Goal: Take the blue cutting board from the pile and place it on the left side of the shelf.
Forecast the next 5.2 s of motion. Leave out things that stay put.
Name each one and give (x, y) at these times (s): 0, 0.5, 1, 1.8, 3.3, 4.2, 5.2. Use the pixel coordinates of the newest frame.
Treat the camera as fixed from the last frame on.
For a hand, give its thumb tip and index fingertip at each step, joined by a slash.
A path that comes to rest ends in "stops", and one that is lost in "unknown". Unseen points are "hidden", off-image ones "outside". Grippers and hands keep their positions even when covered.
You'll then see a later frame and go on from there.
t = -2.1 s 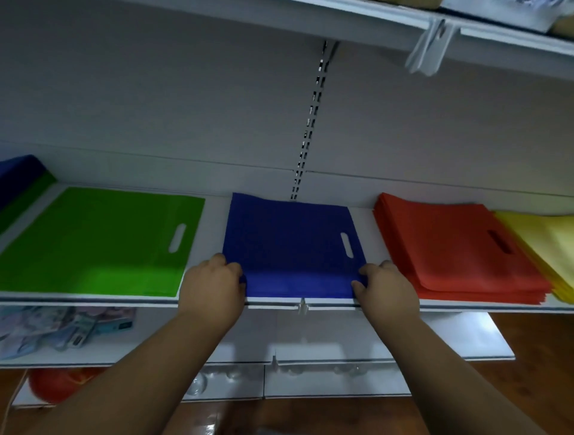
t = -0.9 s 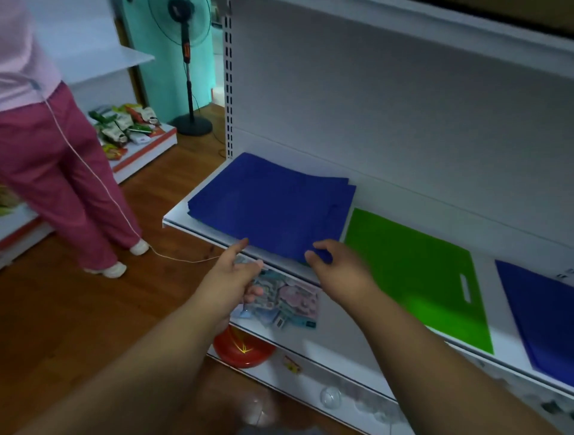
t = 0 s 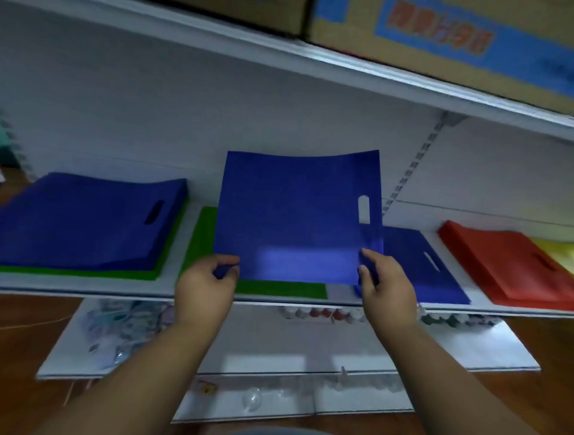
flat blue bag with handle slot: (299, 218) (397, 253) (408, 264) (378, 257) hidden hidden hidden
flat blue bag with handle slot: (90, 221) (90, 221) (90, 221) (90, 221) (386, 250) (392, 261) (392, 261)
flat blue bag with handle slot: hidden hidden hidden hidden (260, 209) (260, 209) (86, 226)
left hand: (233, 266)/(237, 259) (374, 279)/(371, 273) (377, 287)/(367, 282) (134, 281)/(126, 256) (379, 271)/(375, 266) (355, 285)/(345, 267) (40, 261)/(38, 251)
right hand: (364, 267)/(365, 250) (464, 283)/(466, 269) (454, 290)/(465, 288) (178, 267)/(182, 229) (467, 280)/(466, 265) (388, 265)/(382, 255) (168, 248)/(171, 246)

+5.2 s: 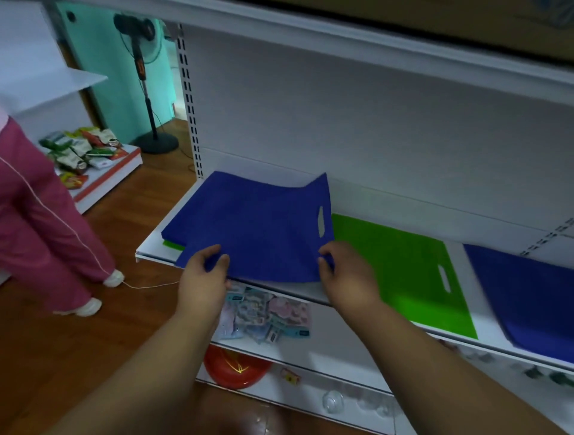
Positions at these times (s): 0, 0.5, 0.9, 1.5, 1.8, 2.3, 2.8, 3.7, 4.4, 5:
flat blue bag with handle slot: (260, 229) (384, 236) (540, 285) (536, 306) (535, 299) (535, 299) (535, 299) (535, 299) hidden hidden
flat blue bag with handle slot: hidden (227, 206) (227, 206) (227, 206) (227, 206) (227, 206) (249, 215) (319, 215) (495, 281) (489, 295)
left hand: (224, 254)/(220, 245) (325, 270)/(326, 260) (498, 308)/(496, 300) (531, 336)/(521, 330) (540, 335)/(526, 324) (331, 290)/(325, 267) (239, 286)/(230, 262) (278, 272)/(278, 263) (541, 329)/(537, 322) (539, 345)/(535, 327)
right hand: (321, 257)/(321, 255) (457, 280)/(467, 260) outside outside outside (378, 282)/(377, 244) (291, 262)/(296, 257) (416, 268)/(406, 248) outside outside

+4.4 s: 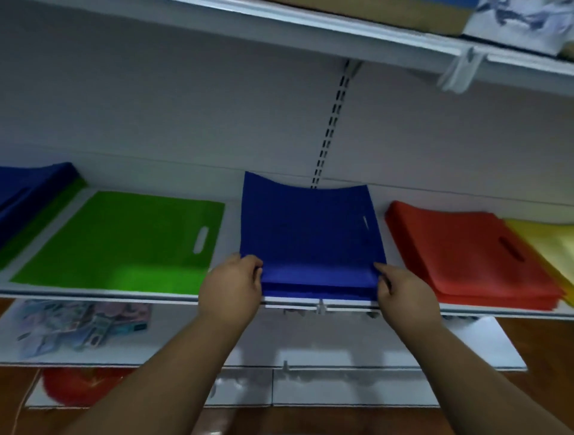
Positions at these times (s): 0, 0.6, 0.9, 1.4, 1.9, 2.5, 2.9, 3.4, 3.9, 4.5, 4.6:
flat blue bag with handle slot: (309, 235) (303, 250) (325, 247) (325, 247) (325, 247) (325, 247) hidden hidden hidden hidden hidden
flat blue bag with handle slot: (22, 190) (22, 190) (22, 190) (22, 190) (48, 226) (194, 206) (299, 238) (301, 251) (326, 246) stops
left hand: (257, 271)/(258, 265) (268, 287)/(261, 270) (225, 276)/(220, 258) outside outside (35, 258)/(42, 249) (235, 264)/(240, 256) (263, 279)/(260, 282) (214, 263)/(211, 250) outside outside
right hand: (382, 279)/(376, 262) (368, 275)/(366, 261) (269, 250)/(267, 226) outside outside (207, 238)/(211, 218) (365, 268)/(364, 253) (383, 278)/(382, 283) (273, 250)/(276, 238) outside outside

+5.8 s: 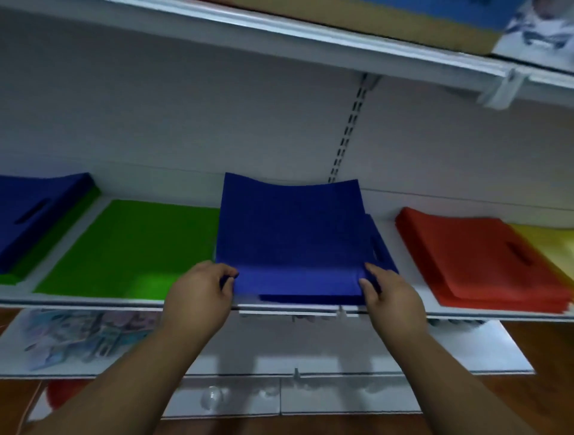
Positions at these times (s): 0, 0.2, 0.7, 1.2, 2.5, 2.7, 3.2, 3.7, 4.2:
flat blue bag with handle slot: (293, 239) (320, 250) (322, 256) (343, 255) (343, 255) (343, 255) hidden hidden hidden
flat blue bag with handle slot: (27, 211) (27, 211) (27, 211) (27, 211) (79, 221) (174, 216) (320, 240) (321, 255) (343, 254)
left hand: (229, 276)/(235, 268) (274, 278)/(278, 273) (288, 287)/(280, 281) (202, 287)/(198, 268) outside (46, 277)/(54, 264) (270, 273)/(270, 262) (290, 289)/(281, 280) (181, 296)/(175, 284)
right hand: (364, 280)/(368, 263) (395, 282)/(397, 267) (394, 283)/(397, 277) (250, 273)/(248, 257) (122, 265)/(121, 242) (224, 275)/(229, 252) (398, 286)/(398, 270) (404, 291)/(401, 291) (233, 273)/(234, 256)

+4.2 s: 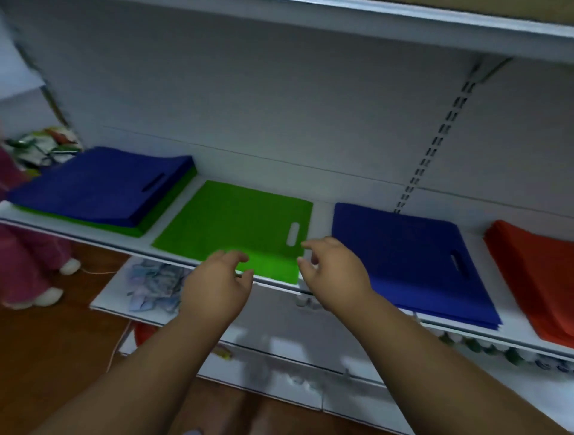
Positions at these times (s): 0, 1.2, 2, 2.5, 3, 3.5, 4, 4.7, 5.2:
flat blue bag with handle slot: (106, 185) (200, 204) (375, 255) (377, 258) (407, 258) (407, 258) (407, 258) hidden hidden
flat blue bag with handle slot: hidden (127, 184) (127, 184) (127, 184) (127, 184) (162, 200) (223, 211) (369, 240) (359, 255)
left hand: (251, 269)/(246, 257) (79, 239)/(82, 233) (340, 274)/(345, 269) (348, 276)/(341, 266) (184, 248)/(186, 237) (63, 232)/(61, 218) (68, 242)/(70, 238) (326, 268)/(329, 252) (343, 289)/(338, 274)
right hand: (300, 255)/(301, 240) (201, 218)/(203, 204) (466, 297)/(468, 284) (436, 278)/(435, 269) (213, 228)/(220, 210) (102, 220)/(122, 210) (195, 217)/(197, 202) (450, 287)/(461, 267) (458, 292)/(461, 289)

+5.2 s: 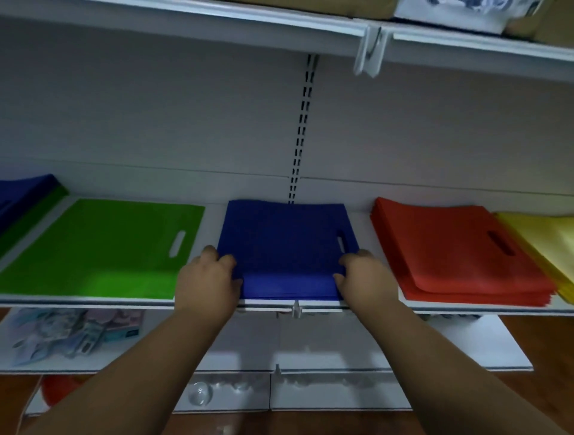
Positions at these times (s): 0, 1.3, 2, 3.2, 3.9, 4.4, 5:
flat blue bag with handle slot: (287, 249) (360, 235) (360, 235) hidden hidden hidden hidden
flat blue bag with handle slot: (18, 195) (11, 242) (242, 214) (331, 241) stops
flat blue bag with handle slot: hidden outside outside outside (34, 220) (67, 234) (248, 223)
left hand: (233, 293)/(225, 279) outside (137, 277)/(139, 272) (156, 286)/(149, 274) outside outside (132, 269)/(137, 266)
right hand: (341, 274)/(345, 270) outside (272, 252)/(279, 234) (186, 263)/(191, 246) outside outside (285, 256)/(290, 240)

